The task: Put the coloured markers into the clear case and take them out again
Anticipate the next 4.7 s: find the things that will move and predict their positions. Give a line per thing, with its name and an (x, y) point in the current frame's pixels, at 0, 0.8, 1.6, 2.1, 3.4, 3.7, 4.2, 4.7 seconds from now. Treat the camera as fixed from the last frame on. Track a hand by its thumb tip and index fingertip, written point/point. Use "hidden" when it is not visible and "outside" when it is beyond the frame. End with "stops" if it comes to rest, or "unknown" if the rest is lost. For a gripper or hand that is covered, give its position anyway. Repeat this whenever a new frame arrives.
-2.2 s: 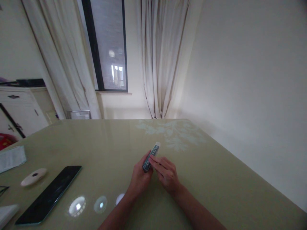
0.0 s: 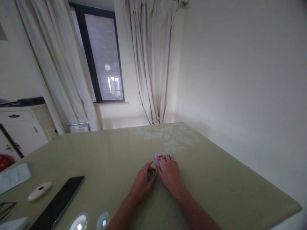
clear plastic marker case: (163, 161) (191, 152) (191, 152) (191, 152) (151, 159) (145, 164) (148, 162) (149, 163)
left hand: (155, 176)/(155, 163) (152, 174)/(152, 178) (150, 171)/(149, 176) (150, 172)/(149, 178) (157, 176)/(148, 157) (151, 172)/(144, 160) (151, 172)/(147, 157) (152, 173)/(148, 158)
right hand: (159, 164)/(158, 159) (166, 161)/(165, 162) (168, 160)/(170, 163) (168, 159)/(171, 163) (150, 161)/(157, 157) (152, 163)/(152, 161) (149, 159)/(153, 168) (149, 162)/(155, 171)

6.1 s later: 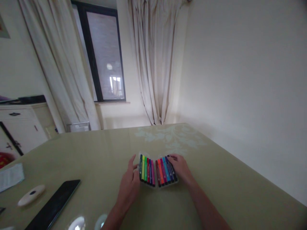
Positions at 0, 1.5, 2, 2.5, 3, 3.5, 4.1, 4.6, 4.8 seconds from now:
clear plastic marker case: (156, 171) (171, 175) stops
dark green and yellow marker pair: (142, 168) (164, 174) (126, 171) (121, 175) stops
green and red marker pair: (147, 169) (161, 172) (161, 172) (161, 172) (165, 179) (149, 168) (131, 167) (123, 177) (123, 177)
dark blue and pink marker pair: (152, 172) (168, 182) (168, 182) (168, 182) (168, 182) (168, 182) (168, 182) (168, 179) (169, 176)
magenta marker: (164, 171) hidden (178, 170) stops
light blue marker: (166, 170) (184, 173) stops
dark purple marker: (169, 169) (185, 171) stops
black marker: (172, 169) (187, 171) stops
left hand: (137, 169)/(136, 157) (161, 188)/(155, 167) (124, 175)/(127, 173) (163, 192)/(159, 177) (159, 191)/(157, 178) (144, 175)/(147, 163) (129, 171)/(130, 166) (162, 191)/(156, 175) (162, 192)/(155, 176)
right hand: (168, 157)/(167, 157) (161, 152)/(162, 158) (157, 161)/(156, 165) (155, 161)/(156, 165) (161, 154)/(165, 164) (158, 155)/(155, 162) (160, 160)/(161, 163) (160, 160)/(161, 162) (163, 154)/(165, 159)

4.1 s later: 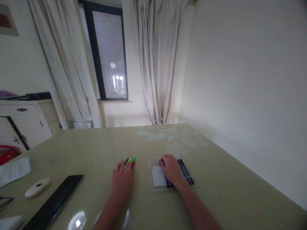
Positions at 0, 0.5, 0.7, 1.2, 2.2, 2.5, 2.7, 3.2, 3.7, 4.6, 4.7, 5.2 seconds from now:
green and red marker pair: (132, 164) (124, 173) stops
dark blue and pink marker pair: (168, 183) (168, 178) (169, 175) (163, 172) (132, 167) (129, 170) (127, 173) stops
brown marker: hidden hidden hidden hidden hidden hidden hidden (178, 171) (149, 167) (130, 174) stops
orange marker: hidden hidden hidden hidden hidden hidden hidden (181, 174) (151, 167) (133, 174) stops
left hand: (130, 169)/(131, 164) (162, 190)/(157, 173) (161, 190)/(156, 174) (162, 185)/(156, 165) (132, 166)/(131, 162) (145, 171)/(145, 162) (163, 192)/(161, 174) (162, 191)/(159, 174) (138, 176)/(146, 161) (161, 191)/(160, 176) stops
right hand: (160, 160)/(161, 163) (160, 160)/(161, 161) (163, 154)/(166, 158) (167, 151)/(169, 161) (166, 157)/(168, 161) (165, 157)/(168, 161) (165, 157)/(168, 161) (180, 146)/(182, 157) (164, 153)/(160, 158) (171, 157)/(173, 161) (170, 157)/(172, 161) (173, 152)/(182, 162)

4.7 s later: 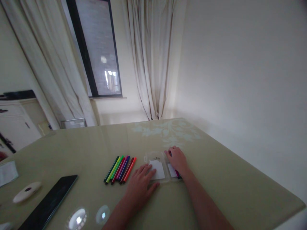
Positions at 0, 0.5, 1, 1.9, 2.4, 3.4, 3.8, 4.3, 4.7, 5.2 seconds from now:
clear plastic marker case: (166, 167) (166, 167) (166, 167) (166, 167) (166, 167) (166, 167) (166, 167) (180, 159) (189, 155) (188, 156)
dark blue and pink marker pair: (123, 169) (123, 169) (123, 169) (125, 162) (126, 160) (118, 168) stops
brown marker: (127, 170) (127, 170) (127, 170) (131, 161) (129, 162) (120, 170) stops
orange marker: (130, 170) (130, 170) (130, 170) (133, 163) (130, 165) (122, 169) stops
magenta marker: (177, 174) (177, 174) (162, 171) (136, 167) (132, 166) (123, 174) stops
light blue marker: (180, 170) (180, 170) (161, 168) (135, 166) (131, 166) (122, 174) stops
dark purple marker: (184, 169) (184, 169) (184, 169) hidden hidden (174, 163) (144, 163) (134, 163) (132, 164) (128, 169)
black marker: (183, 165) (183, 165) (183, 165) hidden hidden (175, 167) (145, 165) (135, 165) (133, 166) (138, 171)
left hand: (157, 183)/(156, 170) (157, 184)/(157, 171) (156, 180)/(158, 163) (136, 167)/(128, 157) (133, 167)/(126, 155) (161, 186)/(158, 162) (134, 173)/(142, 158) (131, 168)/(132, 161) (130, 169)/(130, 163) (137, 171)/(137, 173)
right hand: (166, 151)/(168, 155) (169, 145)/(178, 155) (157, 149)/(159, 163) (176, 150)/(177, 155) (173, 149)/(174, 152) (177, 140)/(179, 151) (154, 154)/(154, 159) (176, 157)/(170, 152) (184, 153)/(178, 147) (170, 160)/(165, 157)

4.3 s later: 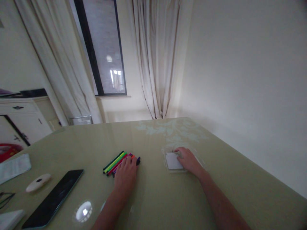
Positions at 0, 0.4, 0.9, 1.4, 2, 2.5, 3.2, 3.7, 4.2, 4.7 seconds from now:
clear plastic marker case: (185, 159) (194, 155) stops
magenta marker: (126, 171) (126, 171) (126, 171) (126, 171) (126, 171) (126, 171) hidden hidden (136, 165) (143, 162)
dark purple marker: (137, 160) (135, 161) (132, 166) (128, 171) (128, 171) (128, 171) (146, 167) (142, 163) (143, 175) (143, 175)
black marker: (138, 163) (137, 164) (141, 169) (150, 166) (147, 170) (152, 176) (148, 180) stops
black marker cap: hidden hidden (144, 166) (153, 160) (161, 154) stops
dark purple marker cap: hidden hidden hidden hidden hidden hidden hidden (171, 148) (162, 156) hidden
magenta marker cap: hidden hidden hidden hidden hidden hidden hidden hidden (138, 163) (147, 159)
left hand: (134, 165)/(136, 159) (134, 167)/(134, 160) (140, 169)/(140, 170) (152, 166)/(152, 168) (147, 172)/(151, 170) (154, 174)/(155, 175) (144, 166)/(144, 169) (140, 161)/(142, 165) (136, 162)/(135, 165) (142, 163)/(142, 166)
right hand: (180, 157)/(174, 152) (189, 153)/(182, 147) (174, 159)/(168, 156) (154, 163)/(150, 165) (162, 154)/(161, 155) (163, 154)/(160, 153) (151, 166)/(148, 164) (170, 148)/(168, 148) (163, 154)/(161, 156) (156, 157)/(154, 154)

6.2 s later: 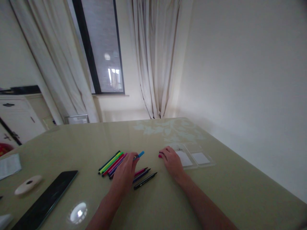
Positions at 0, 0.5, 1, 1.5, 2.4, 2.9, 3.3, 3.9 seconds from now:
dark blue and pink marker pair: (117, 165) (117, 165) (117, 165) (117, 165) (117, 165) (117, 165) (117, 165) (124, 160)
orange marker: (121, 167) (121, 167) (121, 167) (131, 162) (131, 161) (131, 165) (132, 169) (132, 174)
light blue marker: (138, 157) (144, 163) (137, 171) (135, 173) (135, 173) (135, 173) (142, 171) (135, 176)
light blue marker cap: (142, 153) (155, 157) (163, 157) (161, 158) (162, 158) (162, 158) (162, 158) hidden
orange marker cap: hidden hidden hidden (134, 159) (169, 152) (161, 161) stops
left hand: (137, 159)/(138, 158) (143, 163)/(145, 161) (140, 166)/(141, 169) (129, 163)/(128, 165) (130, 159)/(130, 163) (148, 171)/(140, 168) (149, 175)/(141, 168) (122, 164)/(121, 163)
right hand: (160, 153)/(158, 154) (157, 153)/(155, 154) (162, 158)/(159, 158) (160, 159)/(157, 155) (167, 149)/(166, 148) (161, 160)/(160, 161) (160, 160)/(160, 158) (160, 159)/(158, 157)

